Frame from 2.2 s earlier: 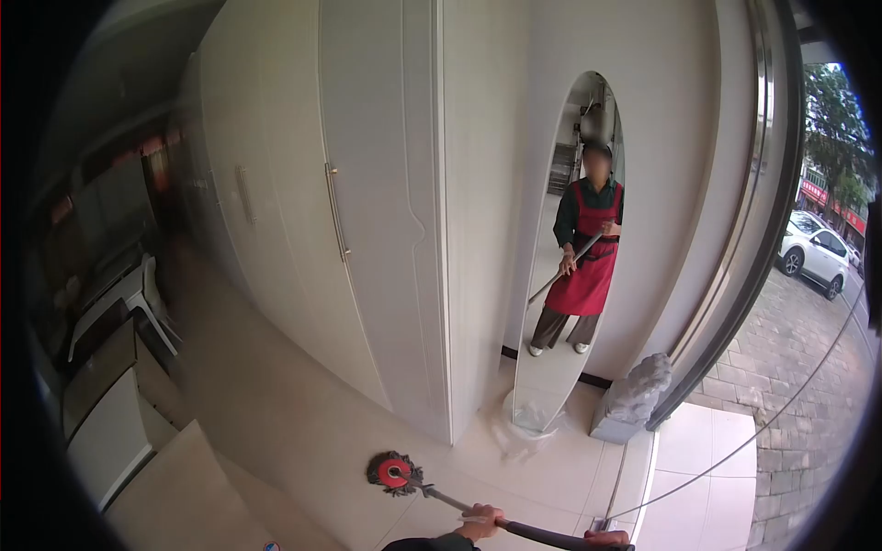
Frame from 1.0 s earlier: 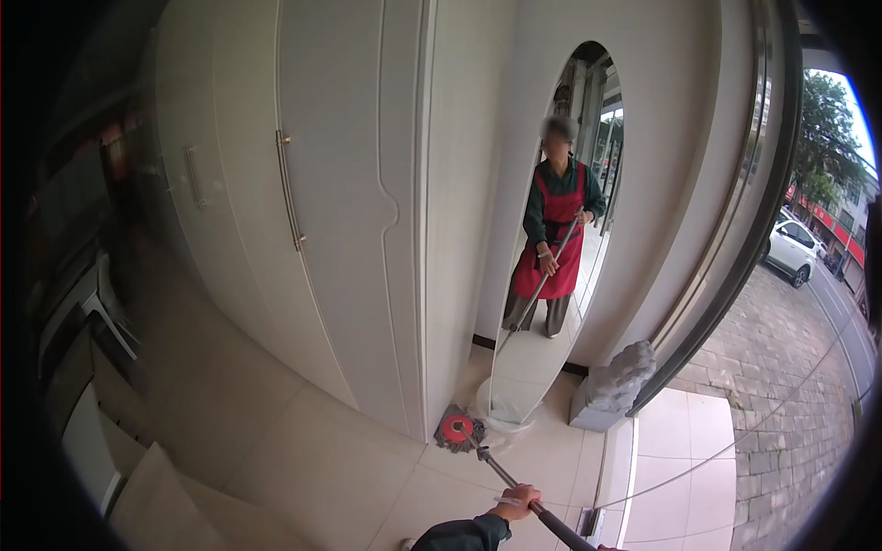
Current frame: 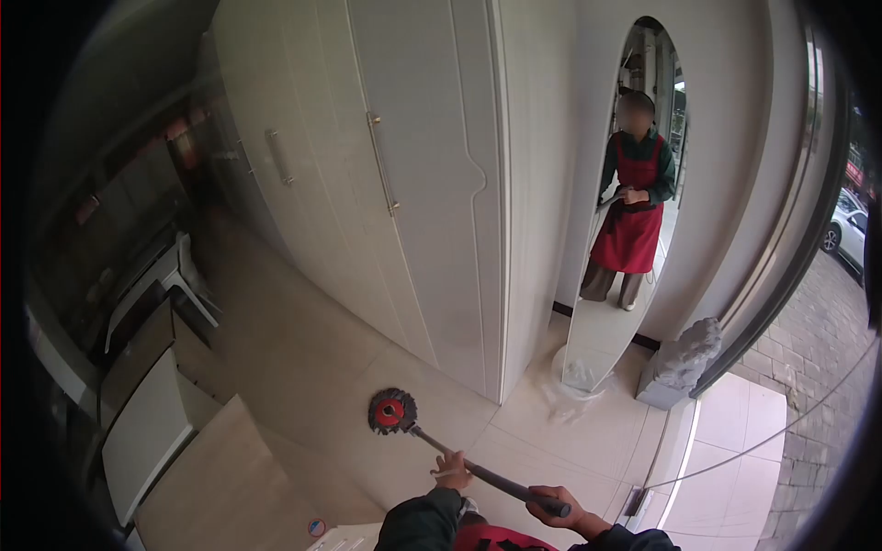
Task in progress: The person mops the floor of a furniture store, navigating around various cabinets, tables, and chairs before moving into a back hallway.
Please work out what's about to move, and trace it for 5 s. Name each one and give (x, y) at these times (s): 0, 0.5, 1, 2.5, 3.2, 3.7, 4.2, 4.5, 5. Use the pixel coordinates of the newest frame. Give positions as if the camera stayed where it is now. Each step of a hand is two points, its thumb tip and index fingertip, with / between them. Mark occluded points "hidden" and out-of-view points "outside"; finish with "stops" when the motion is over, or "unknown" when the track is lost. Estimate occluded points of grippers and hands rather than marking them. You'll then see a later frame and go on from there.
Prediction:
spin mop with red head and metal handle: (440, 446) (466, 477) (387, 411) (257, 239) (240, 217) (228, 208) (223, 198) (219, 197) (215, 190)
left hand: (473, 473)/(465, 457) (530, 505)/(524, 479) (453, 438)/(451, 426) (272, 251)/(272, 246) (251, 228)/(252, 224) (236, 215)/(237, 212) (229, 205)/(230, 203) (225, 201)/(226, 200) (220, 193)/(220, 192)
right hand: (529, 511)/(532, 496) (589, 541)/(589, 531) (453, 449)/(455, 446) (264, 247)/(273, 245) (246, 225)/(247, 223) (233, 214)/(233, 213) (225, 203)/(227, 202) (222, 201)/(224, 200) (217, 192)/(218, 192)

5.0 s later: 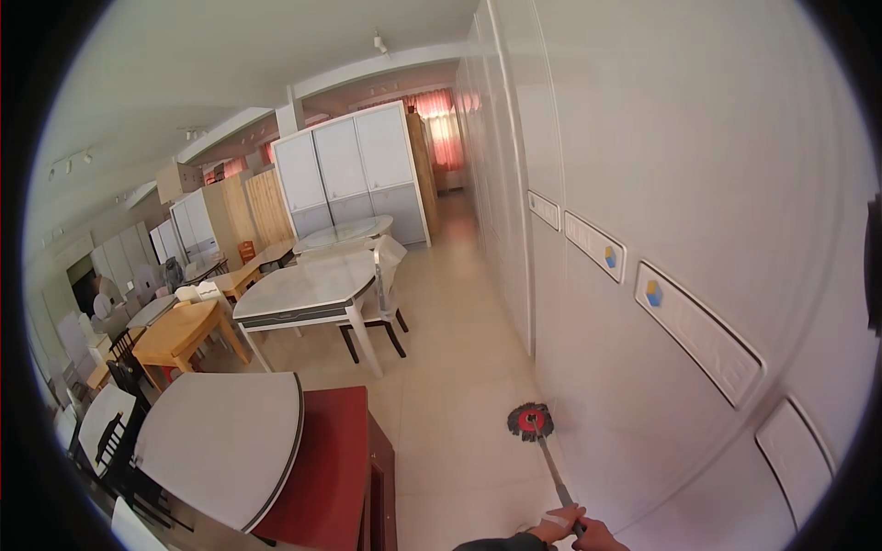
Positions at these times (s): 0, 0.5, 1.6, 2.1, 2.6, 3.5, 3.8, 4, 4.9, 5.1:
spin mop with red head and metal handle: (553, 470) (520, 343) (482, 238) (469, 220) (464, 206) (459, 195) (460, 189) (459, 189) (458, 182) (456, 180)
left hand: (579, 523)/(579, 517) (534, 383)/(537, 377) (489, 255)/(491, 252) (475, 232)/(476, 230) (466, 217)/(468, 214) (461, 200)/(462, 200) (461, 194)/(462, 193) (461, 193)/(461, 192) (461, 186)/(462, 186) (459, 184)/(460, 184)
right hand: (574, 539)/(574, 527) (532, 388)/(533, 382) (486, 251)/(487, 251) (471, 227)/(473, 227) (465, 212)/(465, 212) (459, 199)/(460, 199) (460, 193)/(460, 193) (460, 192)/(459, 192) (459, 184)/(460, 184) (457, 180)/(457, 181)

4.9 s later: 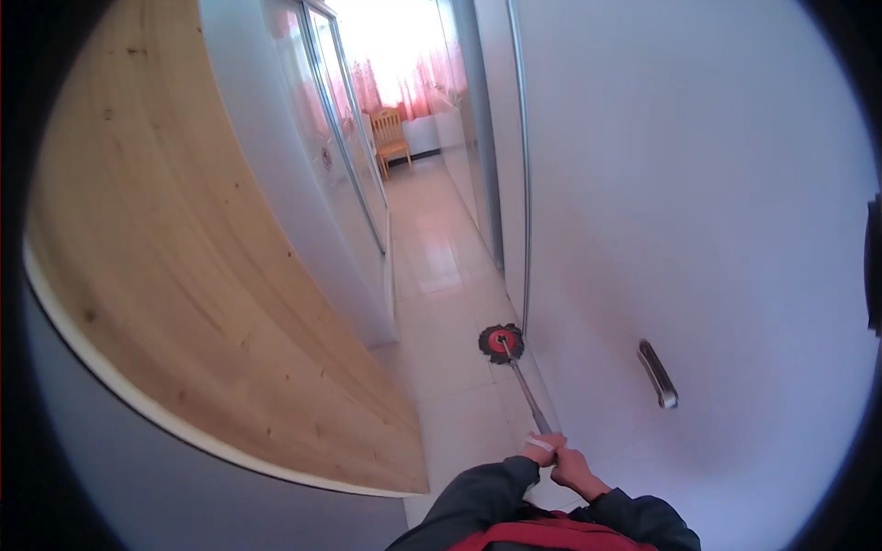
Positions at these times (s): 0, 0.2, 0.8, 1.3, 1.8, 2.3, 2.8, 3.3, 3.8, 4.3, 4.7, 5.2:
spin mop with red head and metal handle: (526, 393) (494, 325) (454, 224) (439, 176) (427, 155) (420, 137) (415, 129) (412, 123) stops
left hand: (558, 454)/(559, 446) (525, 384)/(527, 377) (472, 257)/(474, 255) (451, 198)/(451, 196) (438, 171)/(438, 170) (426, 150)/(427, 149) (423, 139)/(424, 138) (419, 131)/(420, 130) (419, 120)/(421, 119) (422, 125)/(424, 124) (419, 132)/(420, 130) (423, 125)/(423, 125)
right hand: (558, 467)/(556, 459) (520, 386)/(521, 380) (466, 256)/(468, 255) (444, 194)/(447, 194) (431, 165)/(433, 166) (421, 142)/(422, 143) (418, 133)/(420, 134) (415, 125)/(415, 125) (417, 113)/(417, 113) (420, 113)/(420, 112) (417, 122)/(417, 121) (417, 107)/(417, 107)

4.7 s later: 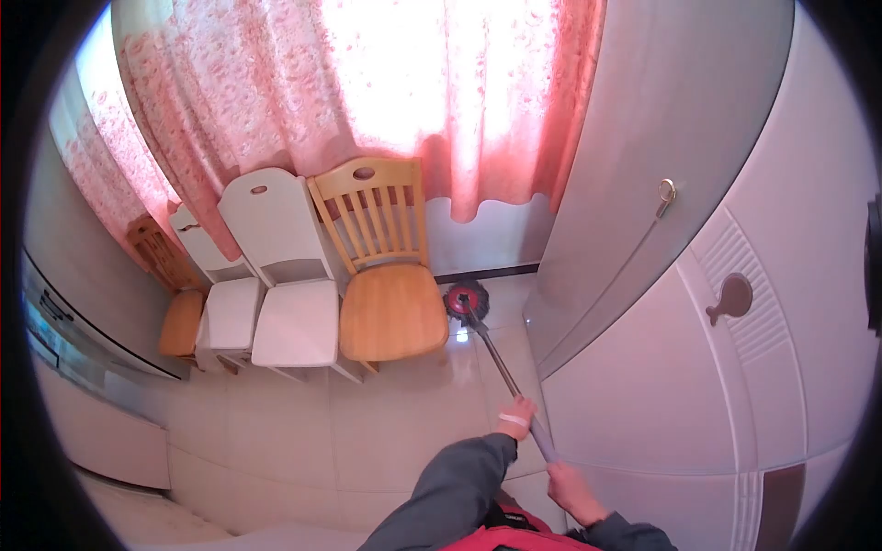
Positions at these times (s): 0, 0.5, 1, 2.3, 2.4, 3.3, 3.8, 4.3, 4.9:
spin mop with red head and metal handle: (503, 369) (516, 402) (462, 440) (180, 394) (173, 390) (115, 374) (94, 365) (92, 354) (81, 349)
left hand: (528, 425)/(533, 412) (566, 461)/(566, 447) (555, 459)/(547, 451) (229, 396)/(221, 386) (218, 393)/(211, 383) (135, 374)/(134, 370) (104, 367)/(107, 366) (96, 354)/(97, 352) (84, 348)/(86, 348)
right hand: (553, 479)/(552, 475) (610, 525)/(611, 517) (629, 483)/(637, 471) (210, 395)/(212, 391) (204, 390)/(205, 388) (124, 376)/(124, 377) (102, 374)/(101, 370) (92, 355)/(98, 355) (82, 345)/(86, 348)

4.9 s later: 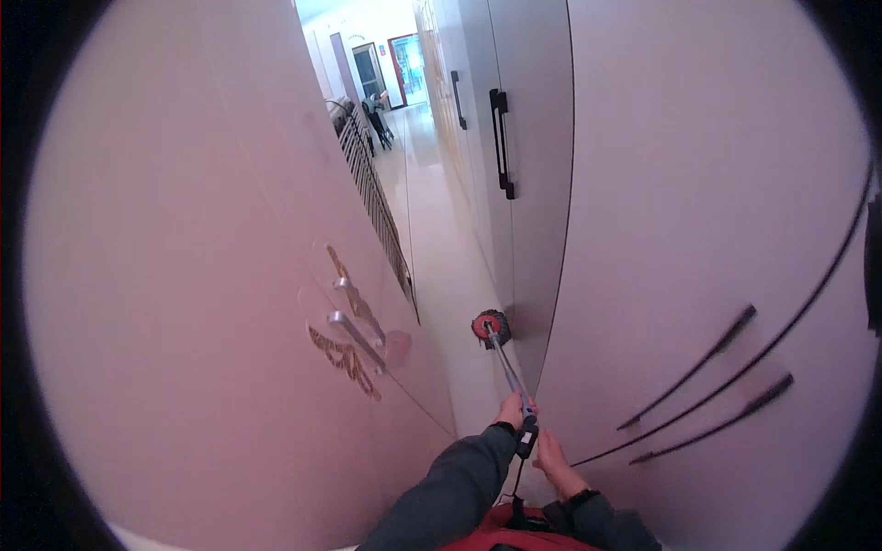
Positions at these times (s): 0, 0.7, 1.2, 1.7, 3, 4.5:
spin mop with red head and metal handle: (509, 371) (464, 275) (452, 234) (439, 205) (424, 142) (421, 98)
left hand: (522, 390)/(525, 396) (482, 299)/(485, 303) (467, 255)/(473, 261) (447, 224)/(453, 227) (426, 151)/(429, 154) (424, 111)/(425, 109)
right hand: (539, 430)/(535, 428) (480, 301)/(476, 307) (467, 251)/(461, 260) (444, 216)/(441, 220) (424, 151)/(424, 153) (429, 94)/(431, 95)

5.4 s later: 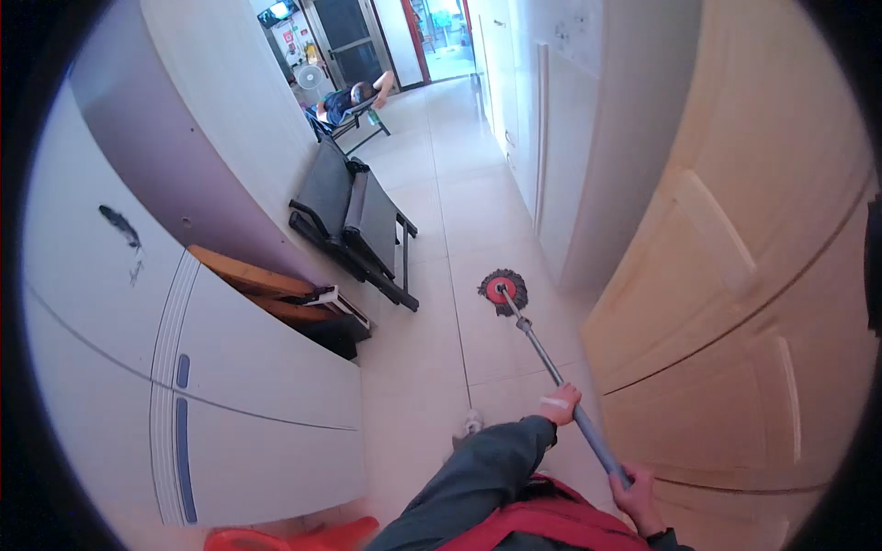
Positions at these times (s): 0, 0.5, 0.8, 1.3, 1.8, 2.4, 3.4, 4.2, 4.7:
spin mop with red head and metal handle: (547, 362) (503, 286) (490, 244) (494, 189) (489, 165) (536, 284) (585, 200) (478, 215) (435, 182)
left hand: (574, 416)/(575, 406) (535, 352)/(537, 339) (516, 300)/(517, 291) (510, 227)/(515, 221) (495, 200)/(502, 195) (543, 356)/(546, 346) (592, 254)/(593, 248) (508, 252)/(507, 245) (485, 202)/(478, 206)
right hand: (612, 481)/(620, 475) (571, 383)/(581, 384) (537, 335)/(551, 330) (521, 242)/(530, 242) (497, 210)/(507, 213) (553, 427)/(588, 417) (528, 194)/(531, 188) (604, 244)/(628, 229) (536, 127)/(539, 119)

